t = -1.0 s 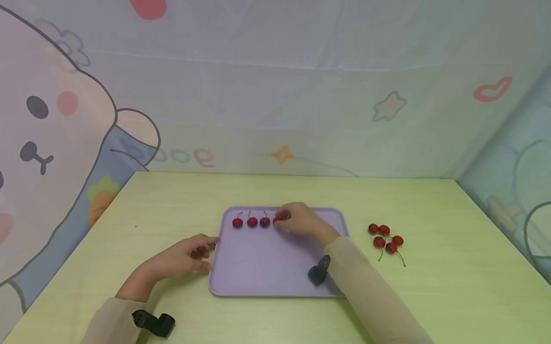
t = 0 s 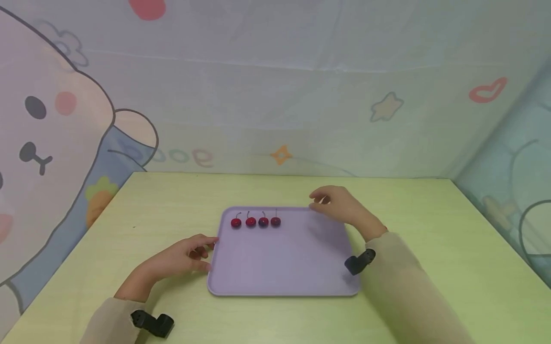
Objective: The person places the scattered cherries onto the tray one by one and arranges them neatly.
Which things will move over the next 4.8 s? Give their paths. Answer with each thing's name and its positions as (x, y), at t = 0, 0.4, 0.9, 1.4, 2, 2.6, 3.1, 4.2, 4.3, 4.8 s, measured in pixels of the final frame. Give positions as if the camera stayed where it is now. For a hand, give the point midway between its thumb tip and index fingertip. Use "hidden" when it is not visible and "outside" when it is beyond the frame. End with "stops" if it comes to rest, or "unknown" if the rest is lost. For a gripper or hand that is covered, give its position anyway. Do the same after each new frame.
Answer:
red cherry: hidden (388, 247) (388, 247) (388, 247) (389, 247) (391, 249) (393, 248) (345, 216) (340, 215) (317, 215)
right hand: (307, 200) (340, 198) (364, 211) (375, 230) (374, 241) (375, 247) (377, 248) (334, 216) (329, 215) (309, 214)

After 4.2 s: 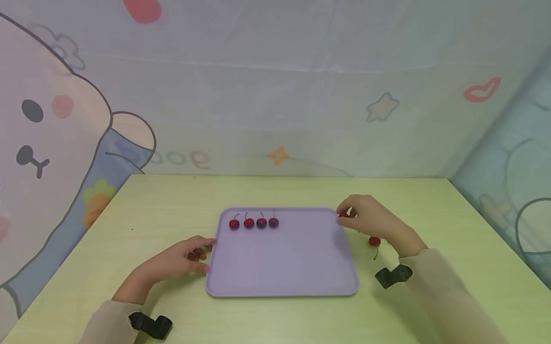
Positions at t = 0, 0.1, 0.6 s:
red cherry: (343, 216) (337, 215) (315, 215)
right hand: (332, 216) (327, 215) (307, 214)

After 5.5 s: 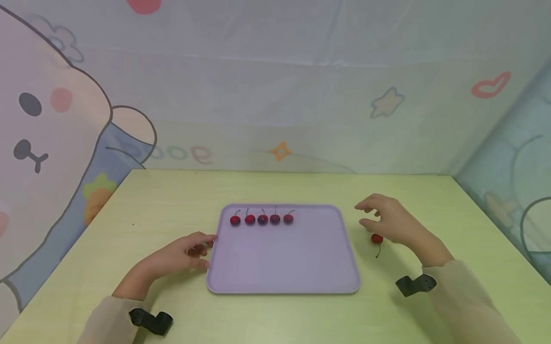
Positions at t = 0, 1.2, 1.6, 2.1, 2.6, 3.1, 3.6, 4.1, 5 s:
red cherry: (377, 239) (377, 239) (377, 244) (382, 249) (378, 244) (358, 229) (335, 216) (323, 212) (307, 214)
right hand: (351, 213) (366, 236) (368, 241) (371, 247) (368, 243) (348, 230) (328, 218) (315, 213) (299, 214)

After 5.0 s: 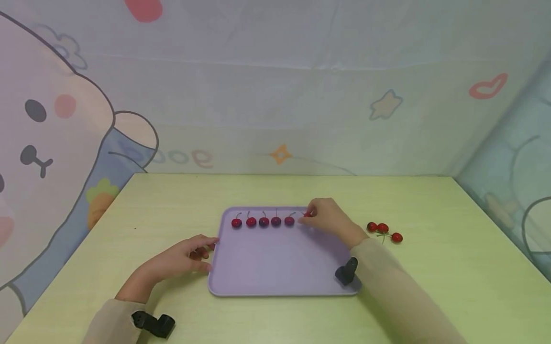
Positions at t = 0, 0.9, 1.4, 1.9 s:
right hand: (300, 216) (299, 218) (300, 219) (317, 203)

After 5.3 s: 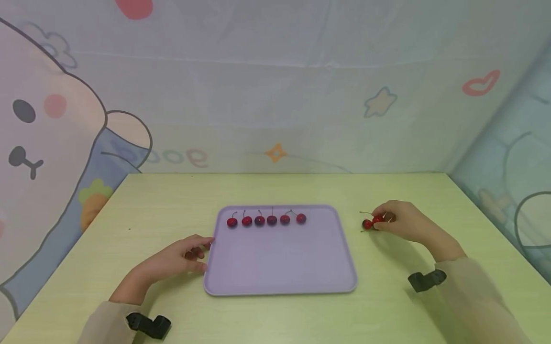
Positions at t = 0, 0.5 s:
red cherry: (378, 219) (354, 208)
right hand: (365, 218) (344, 209)

